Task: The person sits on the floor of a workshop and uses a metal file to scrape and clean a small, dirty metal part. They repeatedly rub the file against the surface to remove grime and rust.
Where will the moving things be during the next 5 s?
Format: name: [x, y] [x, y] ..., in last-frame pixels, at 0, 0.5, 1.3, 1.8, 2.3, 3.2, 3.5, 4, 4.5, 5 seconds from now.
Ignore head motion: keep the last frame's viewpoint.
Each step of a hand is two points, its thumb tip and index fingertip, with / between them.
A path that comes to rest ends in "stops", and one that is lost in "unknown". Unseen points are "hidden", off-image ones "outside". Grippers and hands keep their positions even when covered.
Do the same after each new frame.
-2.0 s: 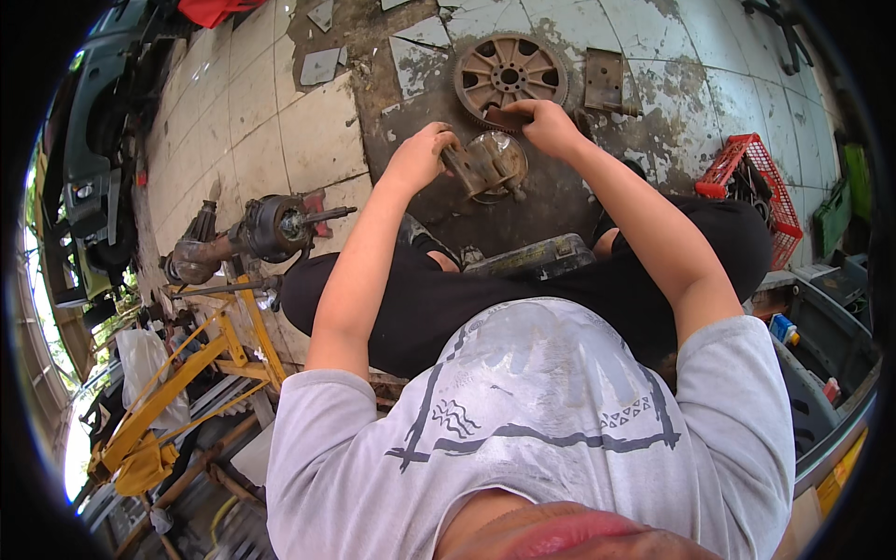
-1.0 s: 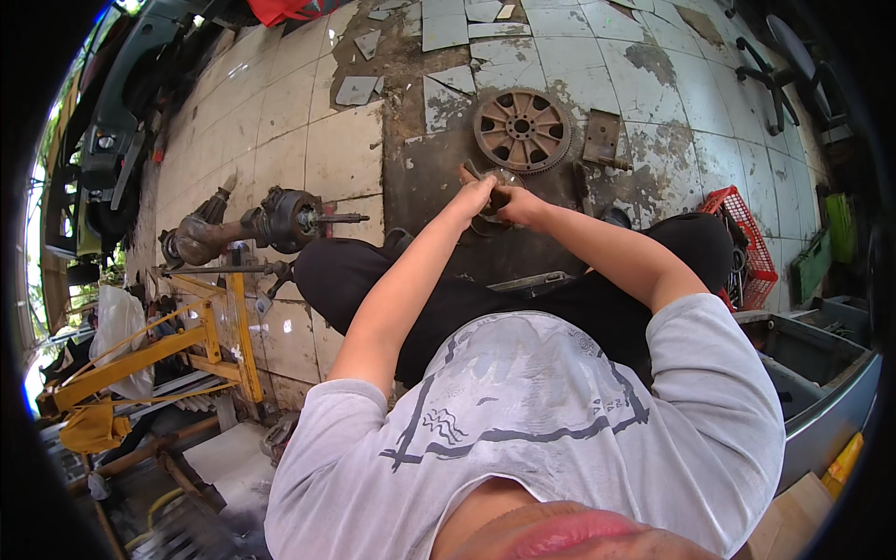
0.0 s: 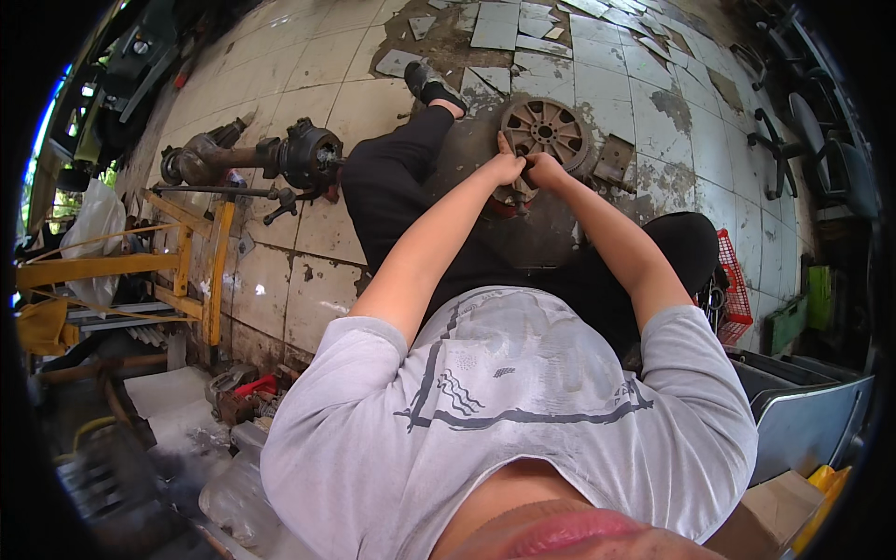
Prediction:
rusty metal mount bracket: [510, 171] [503, 182] [511, 179] [509, 180] [507, 178] [494, 177] [493, 178] [501, 175] stops
wooden-handled wire brush: [592, 198] [592, 198] [592, 198] [592, 198] [595, 192] [521, 172] [523, 165] [522, 179] [510, 175] [533, 176]
small piece of sandpaper: [528, 167] [541, 190] [531, 204] [519, 202] [561, 217] hidden hidden hidden hidden hidden
left hand: [526, 160]/[515, 163] [486, 167]/[489, 170] [487, 153]/[486, 167] [492, 168]/[481, 167] [485, 165]/[475, 165] [477, 159]/[463, 165] [474, 156]/[467, 164] [487, 155]/[479, 167] [490, 156]/[470, 159] [500, 171]/[485, 150]
right hand: [529, 171]/[519, 162] [538, 202]/[533, 190] [530, 214]/[520, 196] [524, 212]/[517, 196] [589, 212]/[597, 208] [522, 205]/[531, 176] [517, 205]/[525, 175] [518, 210]/[527, 181] [513, 207]/[521, 178] [536, 203]/[541, 178]

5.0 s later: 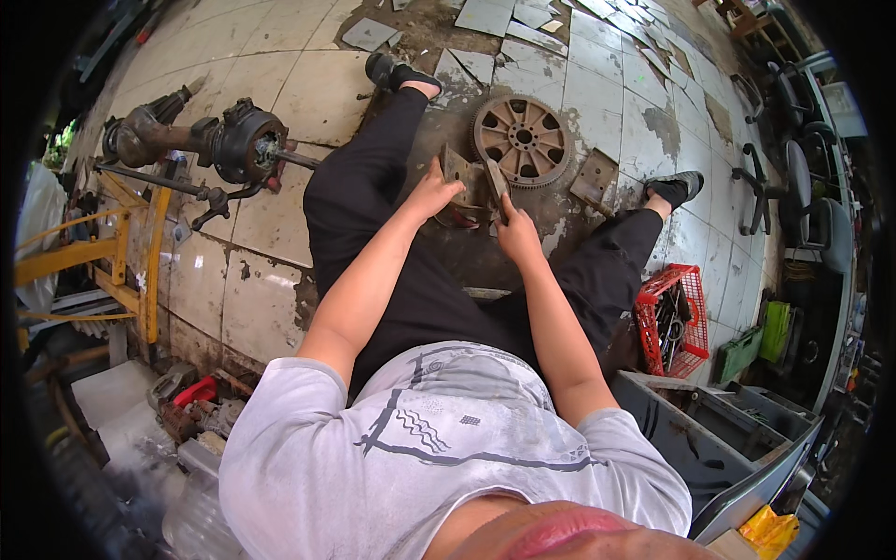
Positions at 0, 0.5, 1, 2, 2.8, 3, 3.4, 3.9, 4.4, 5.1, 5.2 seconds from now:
wooden-handled wire brush: [498, 189] [493, 188] [493, 196] [490, 208] [498, 191] [499, 187] [494, 188] [489, 203] [496, 197] [498, 195] [499, 202]
left hand: [462, 183]/[446, 154] [455, 190]/[431, 153] [444, 191]/[425, 150] [443, 181]/[426, 153] [450, 177]/[432, 155] [450, 178]/[434, 156] [449, 175]/[434, 155] [444, 176]/[442, 169] [447, 178]/[432, 154] stops
right hand: [498, 221]/[507, 191] [496, 220]/[497, 191] [498, 235]/[497, 202] [501, 235]/[495, 206] [497, 225]/[505, 194] [496, 222]/[504, 193] [497, 223]/[502, 193] [499, 236]/[501, 204] stops

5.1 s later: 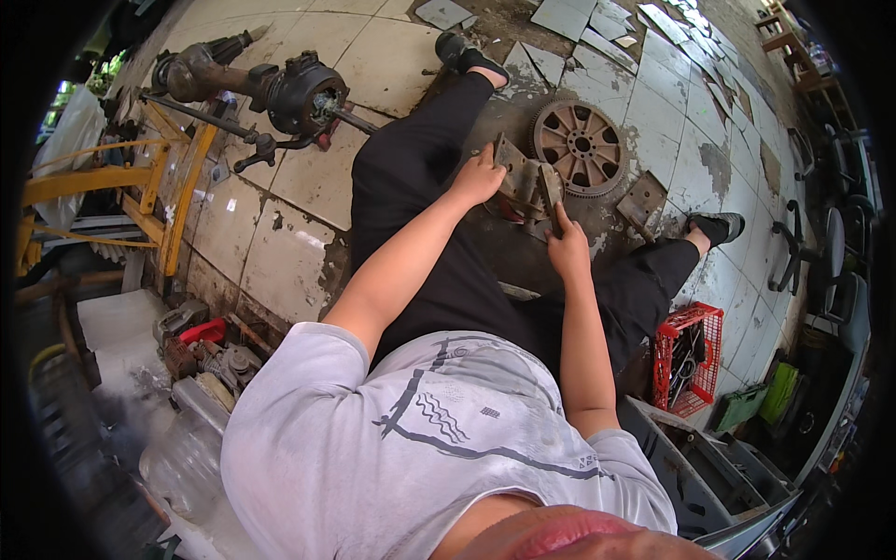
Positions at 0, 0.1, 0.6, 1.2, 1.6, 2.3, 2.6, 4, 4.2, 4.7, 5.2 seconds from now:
wooden-handled wire brush: [552, 196] [551, 204] [546, 176] [538, 176] [554, 182] [554, 169] [549, 174] [549, 171] [534, 168] [555, 170] [547, 196]
left hand: [505, 167]/[491, 144] [506, 167]/[491, 142] [499, 167]/[497, 161] [500, 169]/[497, 166] [499, 168]/[500, 163] [499, 166]/[485, 140] [498, 168]/[493, 143] [500, 168]/[495, 150] [498, 165]/[491, 150] [495, 164]/[484, 146] [500, 170]/[495, 153]
right hand: [549, 233]/[559, 200] [547, 238]/[557, 205] [537, 211]/[551, 183] [530, 212]/[544, 180] [541, 202]/[557, 181] [539, 195]/[555, 171] [540, 197]/[553, 176] [541, 200]/[553, 178] [533, 202]/[546, 179] [546, 199]/[559, 176] [548, 227]/[555, 203]

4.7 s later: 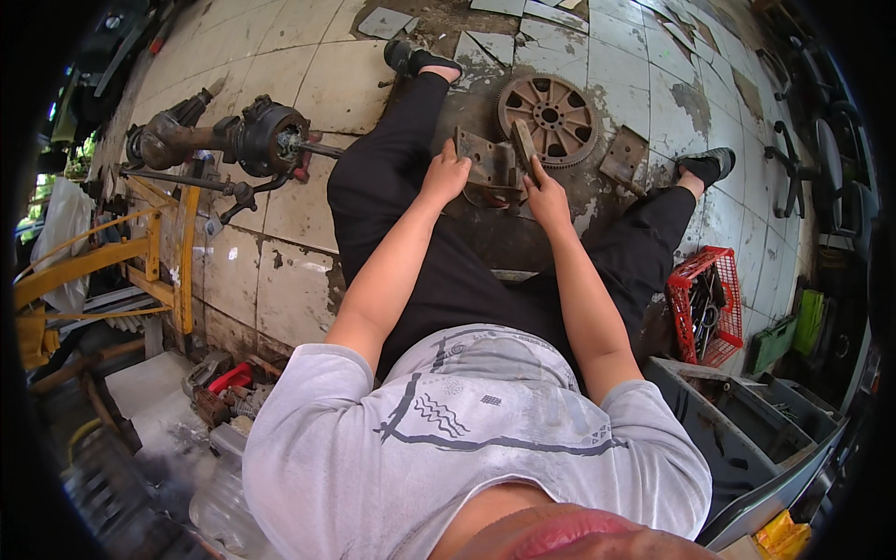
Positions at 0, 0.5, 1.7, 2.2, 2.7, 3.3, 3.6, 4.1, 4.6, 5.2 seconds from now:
rusty metal mount bracket: [489, 162] [494, 164] [500, 161] [508, 162] [509, 163] [507, 164] stops
wooden-handled wire brush: [526, 150] [525, 177] [534, 204] [537, 207] [523, 205] [518, 211] [552, 198] [531, 196] [509, 210] [520, 212]
right hand: [524, 180]/[531, 155] [532, 207]/[535, 182] [552, 237]/[551, 206] [569, 225]/[559, 200] [560, 209]/[545, 190] [562, 214]/[543, 195] [582, 216]/[572, 191] [567, 212]/[555, 190] [550, 215]/[534, 195] [562, 222]/[545, 200]

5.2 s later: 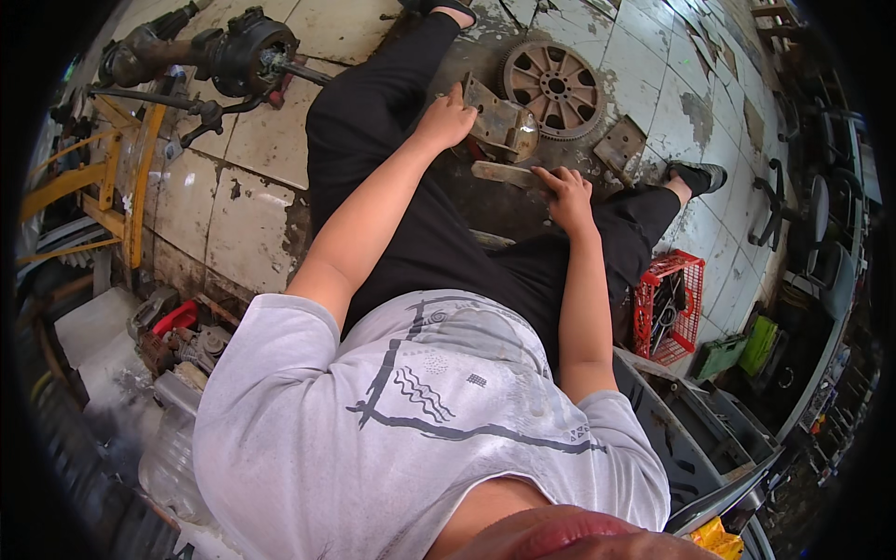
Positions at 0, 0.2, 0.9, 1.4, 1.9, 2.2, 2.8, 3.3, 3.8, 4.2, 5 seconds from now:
wooden-handled wire brush: [507, 175] [520, 162] [535, 167] [507, 162] [516, 177] [527, 163] [521, 161] [608, 170] [599, 156] stops
right hand: [548, 194]/[536, 169] [552, 187]/[543, 159] [562, 189]/[558, 163] [543, 183]/[533, 159] [552, 196]/[541, 171] [557, 183]/[550, 161] [554, 184]/[546, 159] [603, 175]/[593, 175] [587, 165]/[578, 169] [515, 178]/[521, 157] [531, 184]/[530, 181]

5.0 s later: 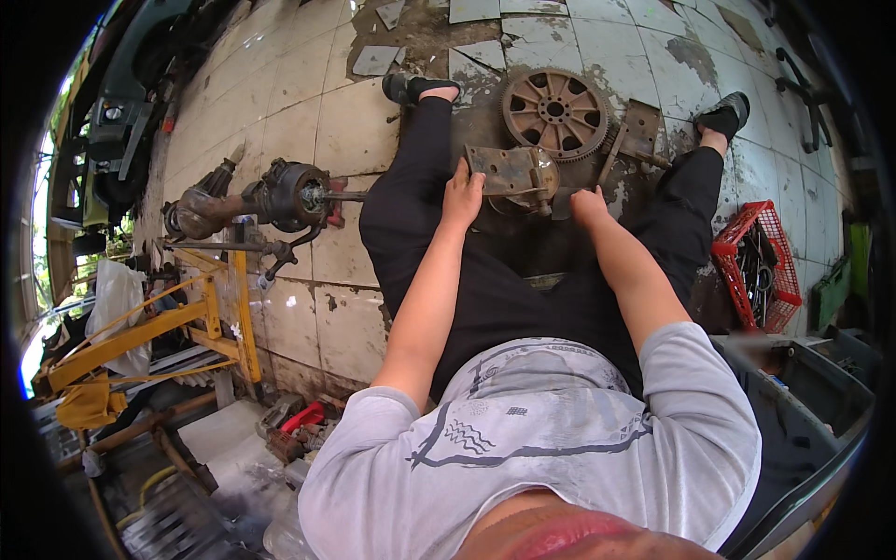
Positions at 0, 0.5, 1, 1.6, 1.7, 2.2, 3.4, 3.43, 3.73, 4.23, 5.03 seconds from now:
small piece of sandpaper: [561, 204] [544, 168] [490, 190] [490, 193] [489, 195] [489, 194] [504, 186] [501, 186] [497, 186] [496, 184] [490, 192]
left hand: [478, 174]/[462, 160] [478, 174]/[467, 157] [480, 172]/[472, 160] [477, 172]/[463, 169] [476, 169]/[461, 168] [482, 172]/[469, 159] [492, 177]/[486, 174] [496, 176]/[490, 173] [492, 176]/[487, 174] [489, 174]/[485, 174] [486, 181]/[481, 179]
right hand: [578, 209]/[578, 207] [546, 176]/[552, 171] [492, 212]/[491, 176] [498, 208]/[493, 186] [498, 214]/[489, 191] [513, 213]/[495, 188] [521, 212]/[496, 185] [525, 209]/[501, 183] [522, 209]/[497, 183] stops

